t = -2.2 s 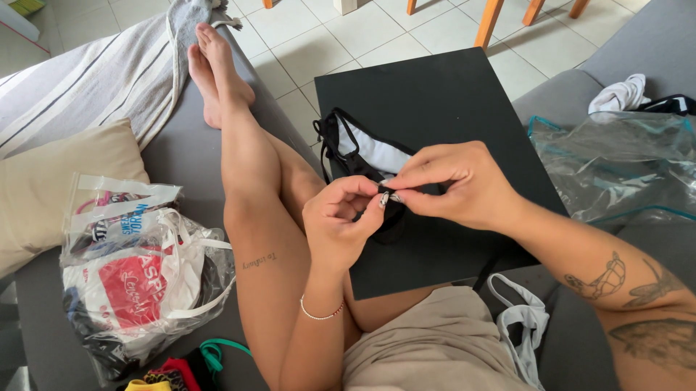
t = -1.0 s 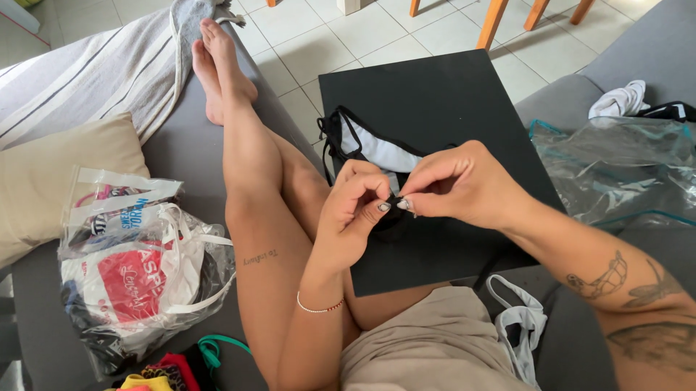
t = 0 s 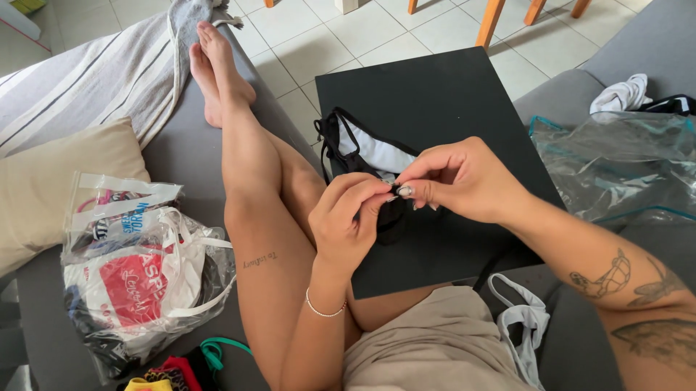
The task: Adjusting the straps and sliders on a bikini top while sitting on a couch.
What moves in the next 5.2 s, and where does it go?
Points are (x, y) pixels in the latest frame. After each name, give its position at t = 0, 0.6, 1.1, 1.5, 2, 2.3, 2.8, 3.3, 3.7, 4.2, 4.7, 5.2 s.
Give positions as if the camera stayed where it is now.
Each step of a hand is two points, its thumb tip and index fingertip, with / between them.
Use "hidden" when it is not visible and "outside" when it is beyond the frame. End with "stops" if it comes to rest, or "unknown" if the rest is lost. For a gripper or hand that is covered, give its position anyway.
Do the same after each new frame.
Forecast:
black bikini piece with white lining: (368, 160) (369, 161) (372, 161) (373, 171) (372, 176) (372, 176) (364, 160) (408, 151) (407, 146) (409, 147) (410, 182) (383, 169)
left hand: (386, 184)/(388, 185) (382, 184)/(382, 188) (367, 182)/(369, 176) (332, 189)/(329, 180) (364, 244)/(364, 235) (401, 252)/(404, 241) (387, 195)/(418, 170) (324, 136)/(345, 125) (310, 135)/(324, 115) (313, 140)/(323, 120) (395, 156)/(398, 141) (369, 174)/(358, 162)
right hand: (406, 189)/(404, 190) (410, 180)/(400, 167) (412, 159)/(407, 144) (445, 128)/(449, 112) (448, 129)/(461, 123) (443, 133)/(455, 126) (397, 207)/(384, 147) (457, 94)/(477, 65) (487, 62)/(493, 58) (510, 52)/(496, 59) (404, 150)/(415, 151) (399, 177)/(400, 165)

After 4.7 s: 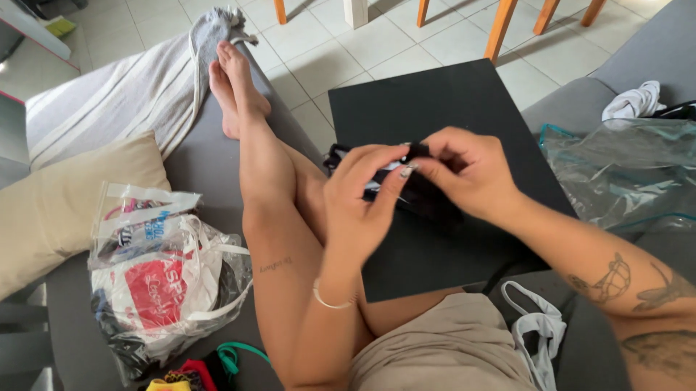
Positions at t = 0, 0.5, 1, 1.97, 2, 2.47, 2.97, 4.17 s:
black bikini piece with white lining: (419, 190) (392, 178) (389, 175) (387, 175) (387, 174) (389, 175) (392, 184) (401, 187)
left hand: (404, 165)/(406, 151) (379, 182)/(368, 171) (392, 195)/(380, 182) (395, 195)/(397, 192) (395, 195)/(397, 192) (390, 196)/(392, 192) (391, 202)/(390, 198) (383, 210)/(382, 206)
right hand: (413, 159)/(423, 160) (408, 185)/(409, 174) (412, 193)/(409, 192) (420, 195)/(421, 172) (420, 195)/(421, 173) (415, 197)/(409, 190) (419, 175)/(417, 169) (510, 4)/(521, 18)

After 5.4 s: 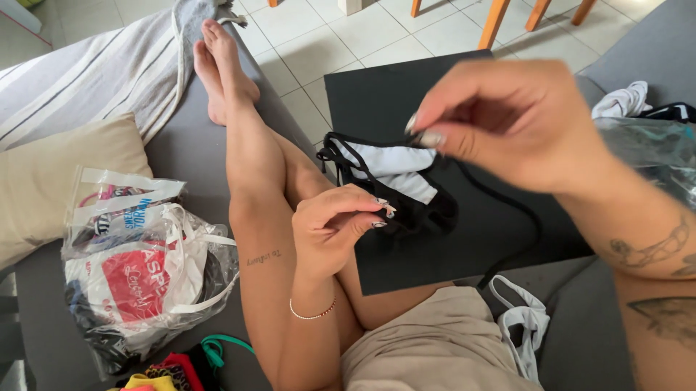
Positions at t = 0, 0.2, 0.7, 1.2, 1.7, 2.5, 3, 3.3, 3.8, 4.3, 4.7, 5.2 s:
black bikini piece with white lining: (391, 179) (383, 178) (390, 177) (389, 179) (390, 182) (378, 175) (380, 176) (379, 177) (376, 175) (378, 175) (379, 175) (386, 183)
left hand: (377, 214)/(377, 206) (376, 212)/(372, 200) (382, 220)/(376, 208) (375, 214)/(370, 204) (383, 210)/(378, 204) (375, 197)/(368, 193) (376, 207)/(373, 205) (371, 210)/(369, 206) (379, 211)/(379, 201) (379, 208)/(380, 197) (386, 211)/(377, 198) (377, 209)/(363, 197)
right hand: (425, 135)/(423, 121) (405, 176)/(399, 162) (430, 61)/(425, 73) (499, 284)/(479, 271) (422, 242)/(412, 229) (393, 201)/(384, 200) (399, 208)/(392, 205) (405, 202)/(392, 198) (400, 193)/(393, 194) (400, 209)/(395, 196) (399, 195)/(392, 186) (417, 182)/(416, 165)

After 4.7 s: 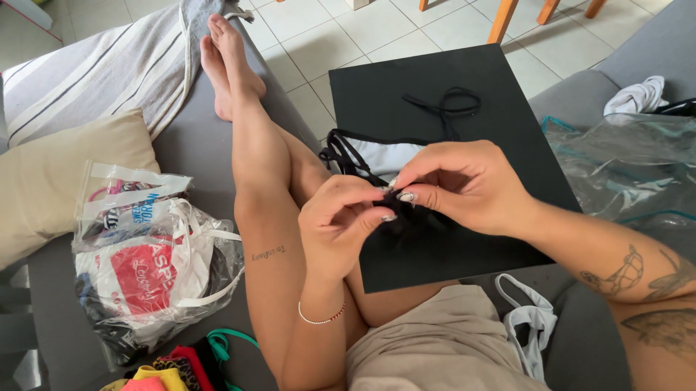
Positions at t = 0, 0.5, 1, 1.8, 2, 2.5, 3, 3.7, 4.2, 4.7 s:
left hand: (391, 208)/(383, 195) (383, 206)/(368, 194) (384, 207)/(371, 201) (387, 196)/(380, 188) (378, 188)/(376, 178) (381, 192)/(383, 181) (383, 189)/(378, 185) (382, 189)/(385, 191) (376, 187)/(383, 191) (375, 192)/(387, 198)
right hand: (405, 192)/(398, 183) (423, 178)/(423, 162) (407, 202)/(405, 190) (406, 196)/(404, 184) (408, 195)/(406, 184) (407, 200)/(407, 188) (404, 196)/(403, 184) (406, 189)/(399, 181) (406, 191)/(402, 191) (405, 199)/(401, 198)

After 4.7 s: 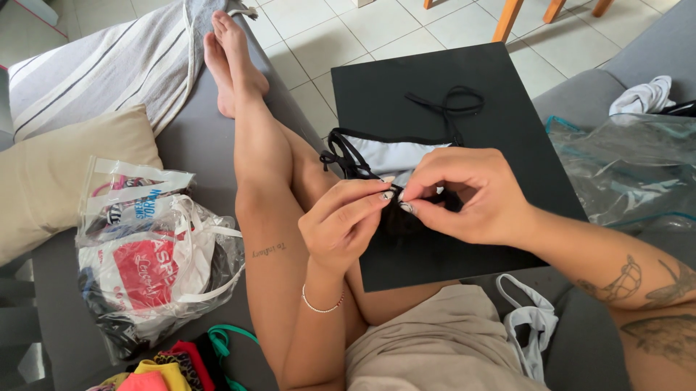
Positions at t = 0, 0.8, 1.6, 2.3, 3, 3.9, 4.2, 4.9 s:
left hand: (380, 192)/(392, 197) (377, 190)/(397, 200) (386, 199)/(378, 186) (391, 202)/(378, 181) (406, 185)/(404, 176) (391, 185)/(386, 168) (390, 185)/(385, 181) (397, 188)/(384, 185)
right hand: (410, 199)/(406, 198) (406, 198)/(405, 195) (411, 183)/(408, 183) (416, 181)/(415, 191) (418, 183)/(414, 179) (417, 190)/(411, 185) (415, 193)/(410, 186) (409, 185)/(406, 181)

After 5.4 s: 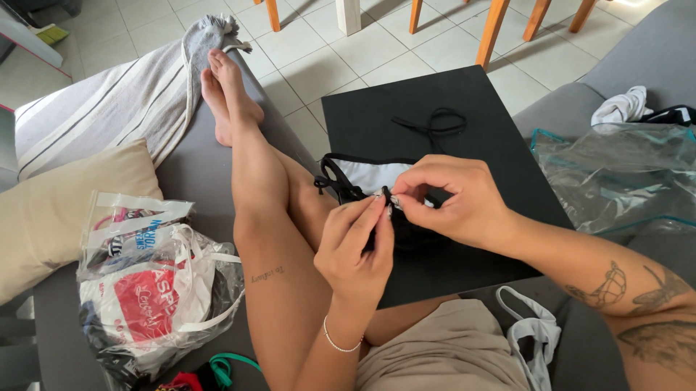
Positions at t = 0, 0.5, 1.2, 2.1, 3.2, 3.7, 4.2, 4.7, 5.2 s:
left hand: (385, 205)/(383, 199) (376, 207)/(379, 205) (371, 206)/(368, 204) (345, 197)/(345, 195) (365, 207)/(360, 200) (372, 213)/(364, 206) stops
right hand: (399, 194)/(396, 192) (396, 199)/(393, 200) (393, 207)/(385, 199) (394, 238)/(386, 239) (398, 201)/(396, 202) (386, 206)/(379, 199) (388, 212)/(388, 207) (395, 217)/(395, 223) (391, 211)/(387, 209)

